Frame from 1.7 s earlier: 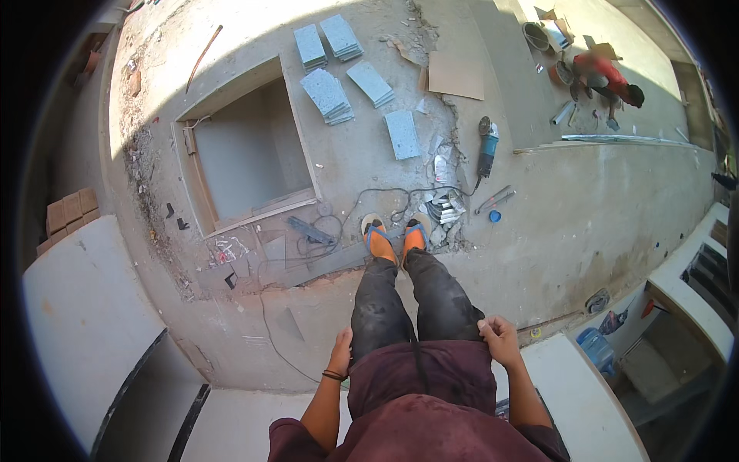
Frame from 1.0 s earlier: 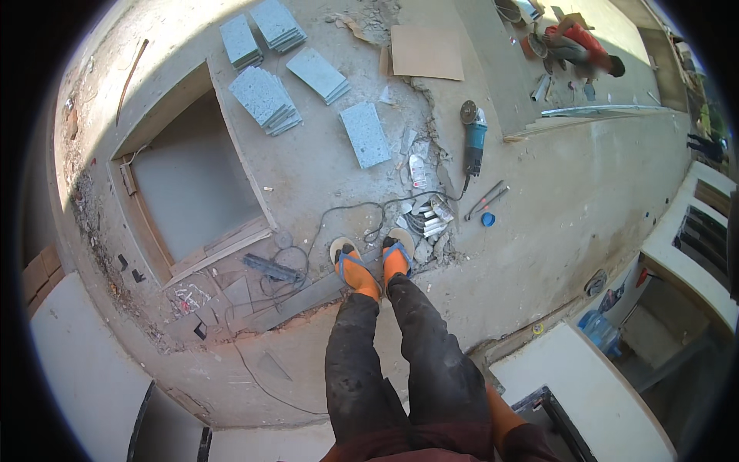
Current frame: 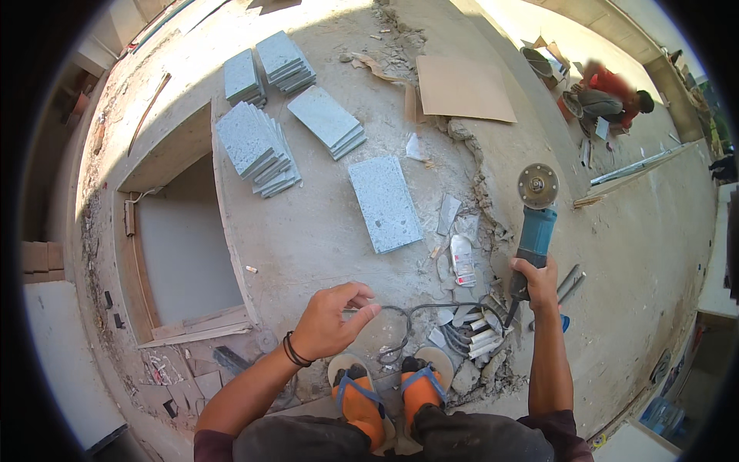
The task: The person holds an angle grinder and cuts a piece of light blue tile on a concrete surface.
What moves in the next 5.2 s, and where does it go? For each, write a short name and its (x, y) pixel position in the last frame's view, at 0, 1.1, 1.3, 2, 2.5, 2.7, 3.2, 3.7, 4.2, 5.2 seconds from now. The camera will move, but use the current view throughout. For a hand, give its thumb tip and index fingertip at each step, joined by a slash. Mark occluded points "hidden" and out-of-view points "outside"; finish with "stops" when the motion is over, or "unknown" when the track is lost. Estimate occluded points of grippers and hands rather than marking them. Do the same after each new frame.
teal angle grinder: (536, 231) (471, 290) (469, 293) (462, 301) (482, 312) (485, 311) (475, 309) (467, 282) (429, 223) (417, 215)
left hand: (375, 309)/(370, 295) (436, 357)/(426, 323) (433, 359)/(424, 323) (424, 362)/(415, 325) (435, 367)/(435, 328) (436, 365)/(435, 331) (448, 368)/(438, 347) (447, 353)/(427, 329) (367, 332)/(344, 308) (362, 346)/(341, 314)
right hand: (516, 261)/(520, 256) (436, 313)/(437, 308) (436, 315)/(435, 310) (431, 321)/(428, 317) (449, 326)/(447, 322) (450, 327)/(450, 323) (441, 331)/(442, 325) (443, 317)/(448, 307) (426, 268)/(436, 259) (413, 255)/(426, 251)

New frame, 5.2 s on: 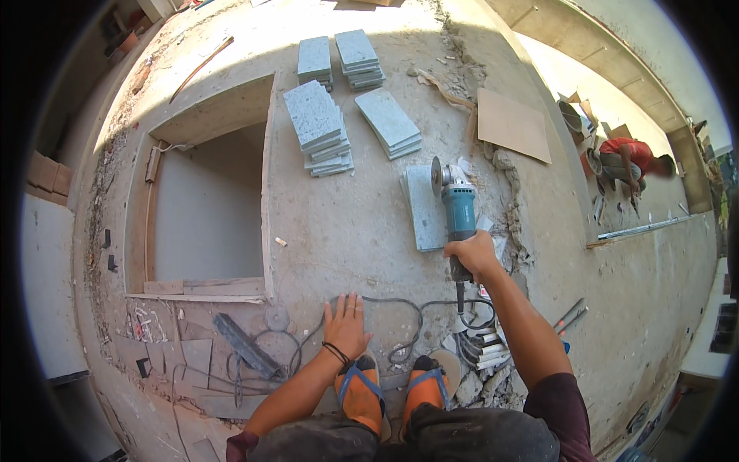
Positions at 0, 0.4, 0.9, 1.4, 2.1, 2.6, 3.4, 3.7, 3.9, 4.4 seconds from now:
teal angle grinder: (460, 214) (458, 212) (457, 212) (458, 214) (459, 233) (462, 248) (461, 228) (460, 213) (458, 203) (462, 205)
right hand: (446, 251)/(457, 251) (443, 251)/(454, 248) (442, 250)/(454, 249) (444, 253)/(456, 250) (446, 272)/(458, 267) (448, 289)/(457, 284) (447, 269)/(456, 268) (447, 255)/(455, 253) (445, 244)/(453, 242) (466, 245)/(475, 235)

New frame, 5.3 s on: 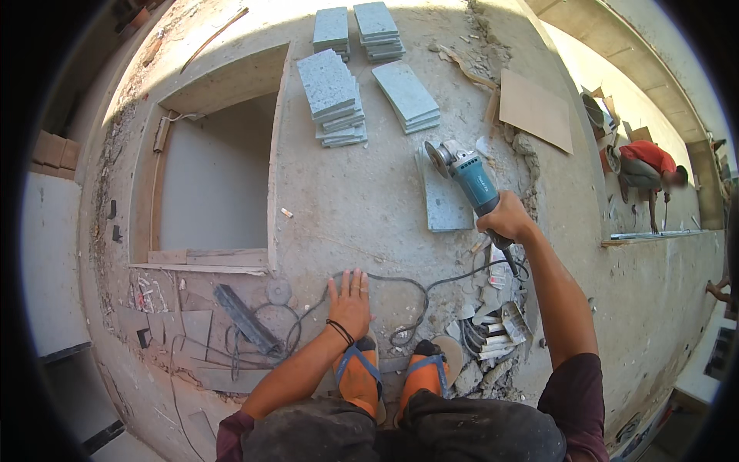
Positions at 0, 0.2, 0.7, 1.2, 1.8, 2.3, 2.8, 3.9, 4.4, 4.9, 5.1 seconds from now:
teal angle grinder: (476, 187) (478, 191) (492, 212) (502, 232) (482, 202) (506, 197) (511, 217) (478, 189) (478, 189) (479, 198) (480, 206)
light blue speckled tile: (446, 192) (446, 192) (446, 192) (446, 192) (446, 192) (446, 192) (436, 187) (342, 235) stops
right hand: (480, 225)/(490, 215) (484, 229)/(493, 220) (495, 250)/(505, 238) (506, 271)/(514, 257) (487, 242)/(496, 228) (494, 238)/(503, 226) (493, 258)/(500, 250) (466, 227)/(477, 225) (466, 226)/(477, 222) (467, 237)/(479, 233) (468, 246)/(480, 241)

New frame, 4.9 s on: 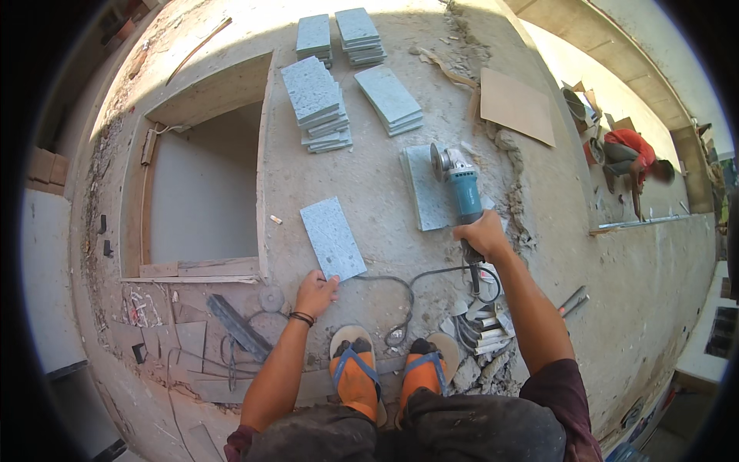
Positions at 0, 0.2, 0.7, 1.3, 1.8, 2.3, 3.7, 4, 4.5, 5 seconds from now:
teal angle grinder: (465, 195) (467, 203) (470, 230) (469, 222) (462, 187) (468, 182) (478, 202) (490, 212) (495, 216) (476, 194)
right hand: (456, 233)/(468, 229) (457, 243)/(469, 237) (459, 268)/(470, 263) (459, 261)/(468, 256) (453, 225)/(464, 222) (474, 222)/(482, 213) (491, 239)/(494, 224) (502, 250)/(505, 235) (506, 253)/(509, 238) (488, 228)/(493, 215)

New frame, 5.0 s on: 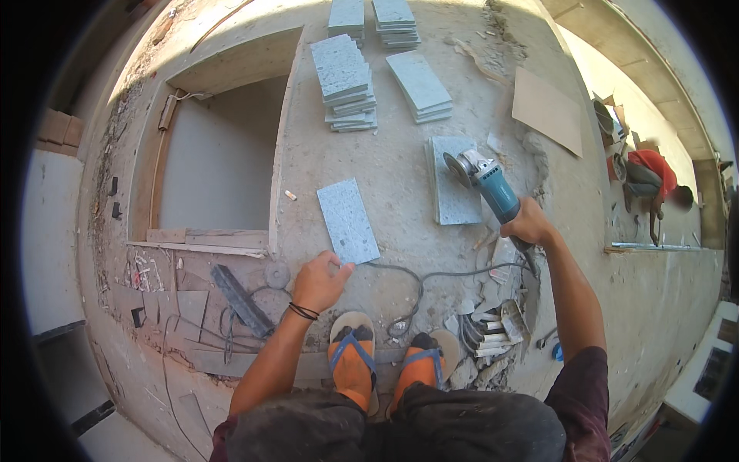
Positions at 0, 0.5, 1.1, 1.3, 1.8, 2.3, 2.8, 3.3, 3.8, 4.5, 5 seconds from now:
teal angle grinder: (498, 193) (511, 186) (539, 239) (543, 242) (517, 223) (485, 193) (483, 190) (481, 194) (480, 212) (478, 236) (481, 201)
light blue speckled tile: (457, 182) (457, 182) (460, 177) (458, 173) (403, 181) (348, 217) stops
left hand: (351, 267)/(336, 267) (437, 227)/(418, 220) (463, 196)/(425, 158) (483, 216)/(438, 163) (420, 227)/(376, 176) (369, 253)/(323, 217) (370, 254)/(325, 219) (370, 252)/(326, 221) (364, 249)/(321, 222) (366, 267)/(337, 232) unknown
right hand: (505, 229)/(512, 217) (497, 226)/(505, 218) (513, 272)/(518, 268) (517, 271)/(522, 268) (493, 258)/(501, 253) (465, 229)/(475, 234) (464, 225)/(473, 229) (461, 228)/(470, 233) (459, 247)/(469, 249) (458, 270)/(468, 268) (462, 238)/(472, 240)

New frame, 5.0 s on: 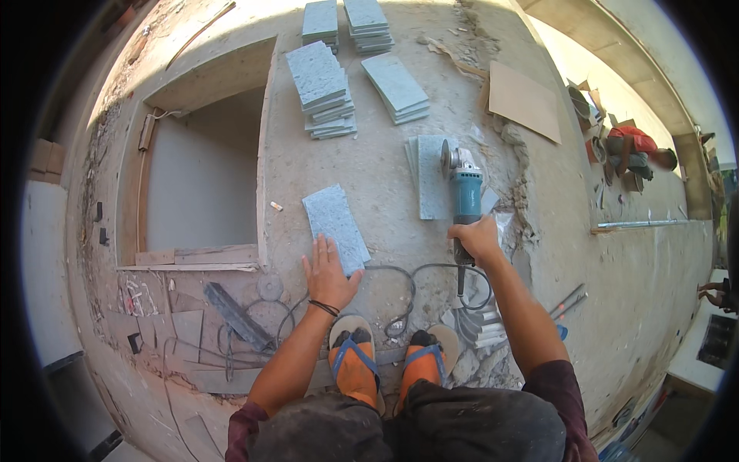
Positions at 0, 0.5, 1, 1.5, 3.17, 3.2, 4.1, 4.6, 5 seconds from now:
teal angle grinder: (466, 195) (476, 174) (469, 178) (466, 174) (488, 210) (488, 210) (513, 196) (516, 213) (471, 190)
light blue speckled tile: (435, 178) (435, 178) (435, 178) (435, 178) (435, 178) (435, 178) (442, 177) (426, 175) (333, 215)
right hand: (450, 233)/(460, 235) (466, 212)/(474, 211) (473, 216)/(482, 210) (472, 212)/(481, 207) (495, 248)/(500, 234) (494, 247)/(499, 233) (494, 230)/(499, 224) (497, 245)/(501, 241) (455, 228)/(463, 229)

